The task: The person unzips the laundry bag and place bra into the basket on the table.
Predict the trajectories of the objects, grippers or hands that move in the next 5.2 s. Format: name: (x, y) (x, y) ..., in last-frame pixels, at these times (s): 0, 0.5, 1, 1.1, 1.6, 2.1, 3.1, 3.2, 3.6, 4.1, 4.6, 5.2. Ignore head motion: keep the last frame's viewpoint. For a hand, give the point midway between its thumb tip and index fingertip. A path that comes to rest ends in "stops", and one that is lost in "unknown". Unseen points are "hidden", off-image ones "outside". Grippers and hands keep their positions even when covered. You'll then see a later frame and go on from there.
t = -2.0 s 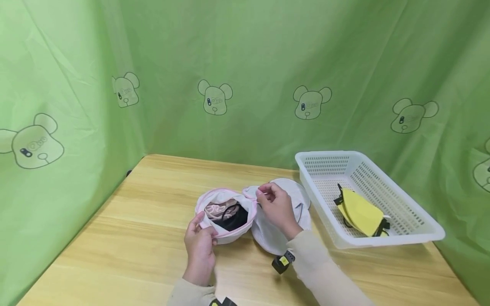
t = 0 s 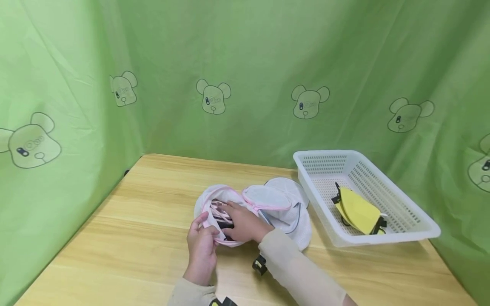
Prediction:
pink satin bra: (220, 212) (221, 212) (221, 213) (221, 213) (224, 210) (223, 210) (224, 209) (224, 209) (225, 208) stops
right hand: (232, 216) (235, 219) (239, 218) (239, 218) (241, 216) (244, 212) (244, 207) (245, 207) (247, 204) (249, 204) (250, 202) (252, 200)

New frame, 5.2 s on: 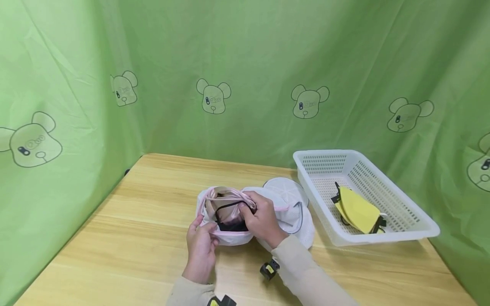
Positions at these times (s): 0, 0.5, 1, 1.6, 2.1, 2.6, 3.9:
pink satin bra: (228, 206) (229, 204) (232, 205) (231, 209) (233, 202) (238, 196) (270, 185)
right hand: (252, 199) (253, 196) (261, 196) (251, 202) (260, 195) (266, 191) (296, 187)

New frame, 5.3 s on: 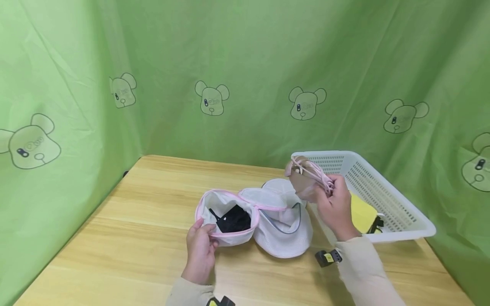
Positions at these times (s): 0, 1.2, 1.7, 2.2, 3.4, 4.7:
pink satin bra: (307, 178) (337, 184) (345, 185) (351, 191) (349, 216) (349, 216)
right hand: (332, 182) (360, 188) (368, 191) (371, 197) (325, 192) (249, 223)

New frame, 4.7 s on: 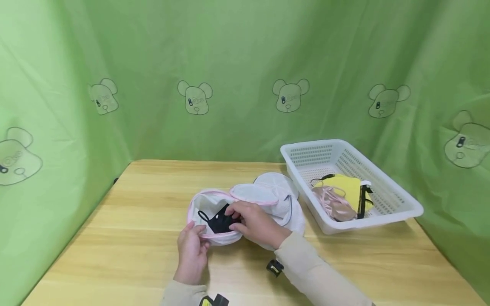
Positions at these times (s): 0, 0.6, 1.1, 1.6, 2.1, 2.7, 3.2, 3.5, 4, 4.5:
right hand: (240, 220) (239, 222) (238, 227) (231, 225) (235, 222) (241, 224) (239, 224) (238, 225) (239, 223) (239, 214)

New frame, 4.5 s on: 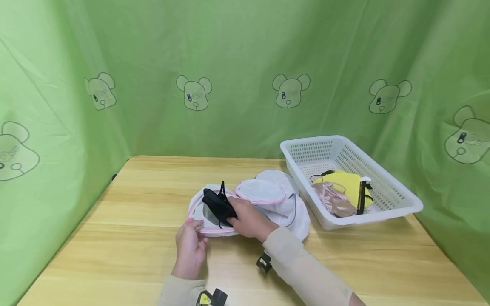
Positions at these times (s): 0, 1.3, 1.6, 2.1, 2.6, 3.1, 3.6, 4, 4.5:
black bra: (220, 207) (223, 194) (223, 191) (224, 185) (226, 179) (239, 171) (252, 169) (261, 170) (273, 169)
right hand: (238, 211) (241, 197) (241, 194) (243, 189) (244, 182) (256, 178) (269, 176) (278, 175) (291, 174)

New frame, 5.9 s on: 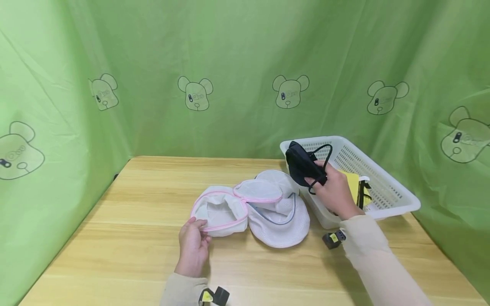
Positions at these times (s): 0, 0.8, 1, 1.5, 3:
black bra: (305, 165) (320, 165) (323, 165) (332, 167) (345, 174)
right hand: (322, 171) (337, 171) (341, 171) (348, 172) (362, 175)

